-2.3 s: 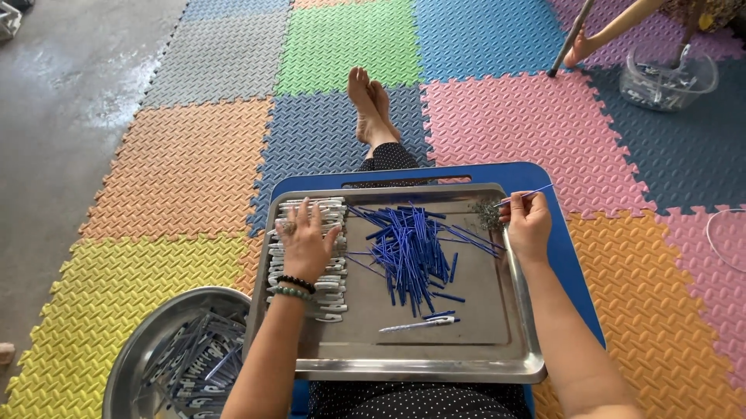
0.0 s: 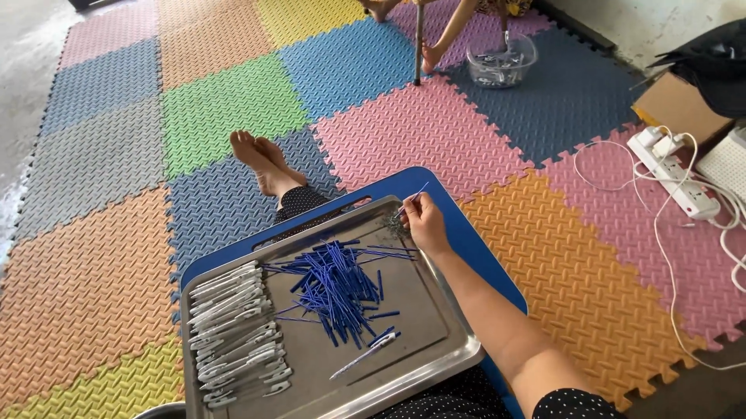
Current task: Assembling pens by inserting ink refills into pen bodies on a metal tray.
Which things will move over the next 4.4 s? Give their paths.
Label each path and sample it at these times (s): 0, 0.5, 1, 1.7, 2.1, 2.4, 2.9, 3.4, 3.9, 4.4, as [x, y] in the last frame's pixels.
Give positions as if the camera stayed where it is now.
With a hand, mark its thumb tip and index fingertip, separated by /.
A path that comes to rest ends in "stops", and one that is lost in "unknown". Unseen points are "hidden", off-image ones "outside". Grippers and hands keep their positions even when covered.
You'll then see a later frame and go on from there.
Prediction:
blue ink refill: [414, 196] [410, 197] [412, 196] [409, 197] [411, 192] [409, 200] [408, 199] [407, 201] [392, 207] [349, 236]
bunch of clear and white pens: hidden hidden [319, 355] [378, 351] [376, 356] [377, 360] [358, 363] stops
clear pen with white clip: [365, 354] [365, 354] [365, 354] hidden hidden hidden [378, 333] [378, 331] [327, 298] [345, 283]
right hand: [406, 199]/[405, 206] [402, 200]/[401, 206] [401, 203]/[400, 207] [400, 203]/[399, 207] [402, 202]/[400, 205] [400, 203]/[399, 206] [398, 206]/[398, 208] [397, 207]/[397, 209] [381, 215]/[381, 219] [341, 247]/[331, 246]

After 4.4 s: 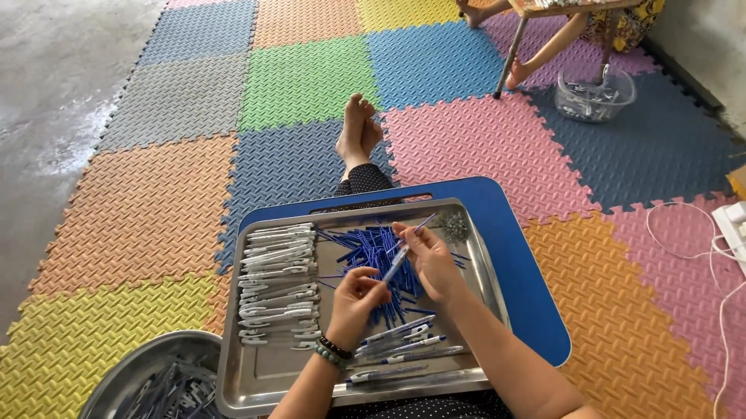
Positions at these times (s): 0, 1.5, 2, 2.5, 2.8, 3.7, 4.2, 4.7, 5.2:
blue ink refill: [420, 226] [412, 255] [410, 256] [410, 266] [408, 271] [407, 274] [422, 261] [468, 251] [430, 263]
clear pen with white clip: [392, 270] [385, 300] [383, 295] [380, 295] [377, 294] [380, 295] [393, 317] [394, 341] [384, 320]
blue ink refill: hidden hidden hidden hidden hidden hidden hidden [422, 276] [390, 260]
left hand: [382, 289]/[376, 273] [385, 295]/[381, 273] [385, 298]/[378, 268] [380, 300]/[369, 270] [379, 298]/[365, 268] [383, 299]/[372, 272] [395, 319]/[396, 292] [397, 337]/[407, 299] [386, 315]/[383, 274]
right hand: [410, 235]/[398, 230] [398, 267]/[397, 263] [392, 273]/[392, 266] [385, 279]/[388, 274] [382, 287]/[384, 282] [387, 284]/[385, 276] [393, 274]/[400, 281] [447, 236]/[435, 238] [399, 262]/[398, 269]

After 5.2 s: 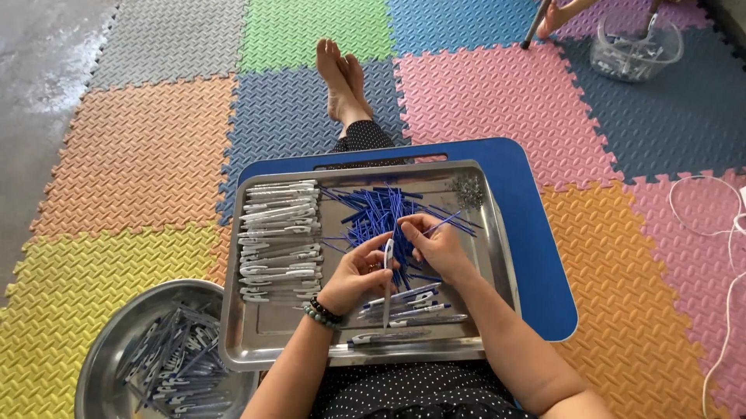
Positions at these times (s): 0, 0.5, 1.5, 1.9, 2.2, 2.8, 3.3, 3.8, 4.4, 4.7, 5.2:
blue ink refill: [438, 225] [443, 226] [434, 228] [490, 172] [470, 171] [437, 222] [428, 198] [444, 205] [422, 220] [410, 230] [412, 233]
clear pen with white clip: [387, 279] [387, 288] [346, 262] [343, 265] [352, 271] [272, 241] hidden hidden hidden hidden hidden
blue ink refill: [396, 219] [409, 213] [411, 219] [476, 160] [452, 161] hidden hidden hidden hidden hidden hidden
clear pen with white clip: hidden hidden hidden hidden hidden hidden hidden [397, 293] [388, 241] [378, 253] [377, 254]
left hand: [390, 274]/[388, 233] [391, 280]/[393, 237] [360, 246]/[362, 248] [359, 246]/[361, 248] [366, 251]/[367, 250] [285, 243]/[292, 237] [385, 286]/[388, 281] [386, 309]/[384, 294] [362, 227]/[365, 218] [358, 232]/[360, 213] [365, 241]/[367, 222]
right hand: [406, 221]/[404, 229] [409, 216]/[404, 224] [404, 229]/[403, 228] [463, 173]/[466, 175] [447, 172]/[447, 178] [422, 216]/[414, 207] [403, 217]/[414, 217] [413, 215]/[416, 217] [397, 229]/[399, 229] [384, 246]/[387, 241] [382, 245]/[385, 237]

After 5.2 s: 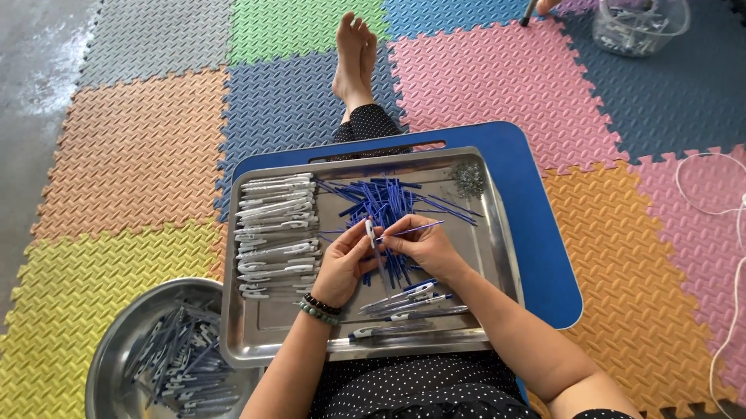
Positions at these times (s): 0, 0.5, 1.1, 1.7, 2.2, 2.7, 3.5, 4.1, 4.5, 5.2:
blue ink refill: [411, 229] [409, 236] [406, 248] hidden hidden hidden hidden hidden hidden hidden
clear pen with white clip: [377, 251] [376, 251] [379, 252] [376, 261] [386, 288] [378, 289] [385, 305] [377, 287] [365, 260] [358, 266]
blue ink refill: hidden hidden hidden hidden [400, 239] [421, 235] [400, 234] [408, 238] [408, 255] [467, 185]
left hand: [364, 238]/[366, 218] [366, 240]/[367, 220] [370, 240]/[368, 222] [367, 241]/[372, 223] [385, 265]/[396, 250] [378, 262]/[389, 240] [386, 277]/[401, 258] [373, 258]/[384, 241] [367, 247]/[376, 245] [359, 243]/[365, 242]
right hand: [381, 243]/[384, 234] [380, 248]/[384, 241] [378, 251]/[382, 247] [390, 231]/[391, 212] [413, 208]/[404, 212] [443, 189]/[431, 190] [415, 205]/[418, 184] [420, 206]/[420, 229] [397, 228]/[385, 243] [458, 178]/[458, 177]

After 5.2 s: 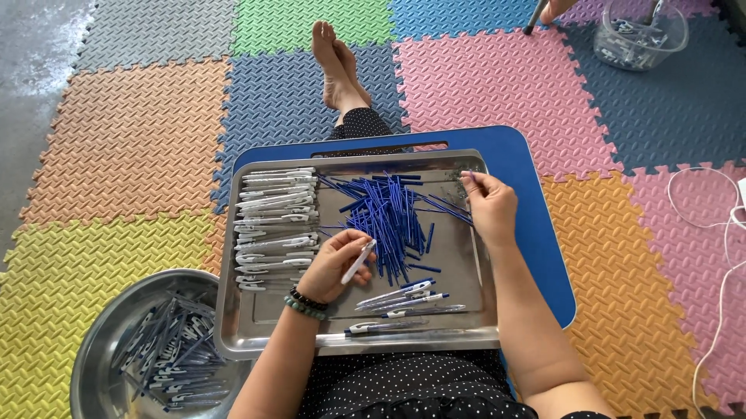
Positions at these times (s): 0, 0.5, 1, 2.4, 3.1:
clear pen with white clip: [358, 262] [283, 304] hidden hidden hidden
blue ink refill: [470, 186] [488, 193] [473, 206] [413, 229] [413, 238]
left hand: [360, 239]/[365, 239] [266, 292]/[264, 293] [366, 298]/[365, 295] [386, 247]/[379, 232] [383, 246]/[376, 234]
right hand: [460, 179]/[461, 178] [490, 169]/[477, 174] [491, 177]/[467, 184] [385, 240]/[391, 235] [385, 239]/[390, 217]

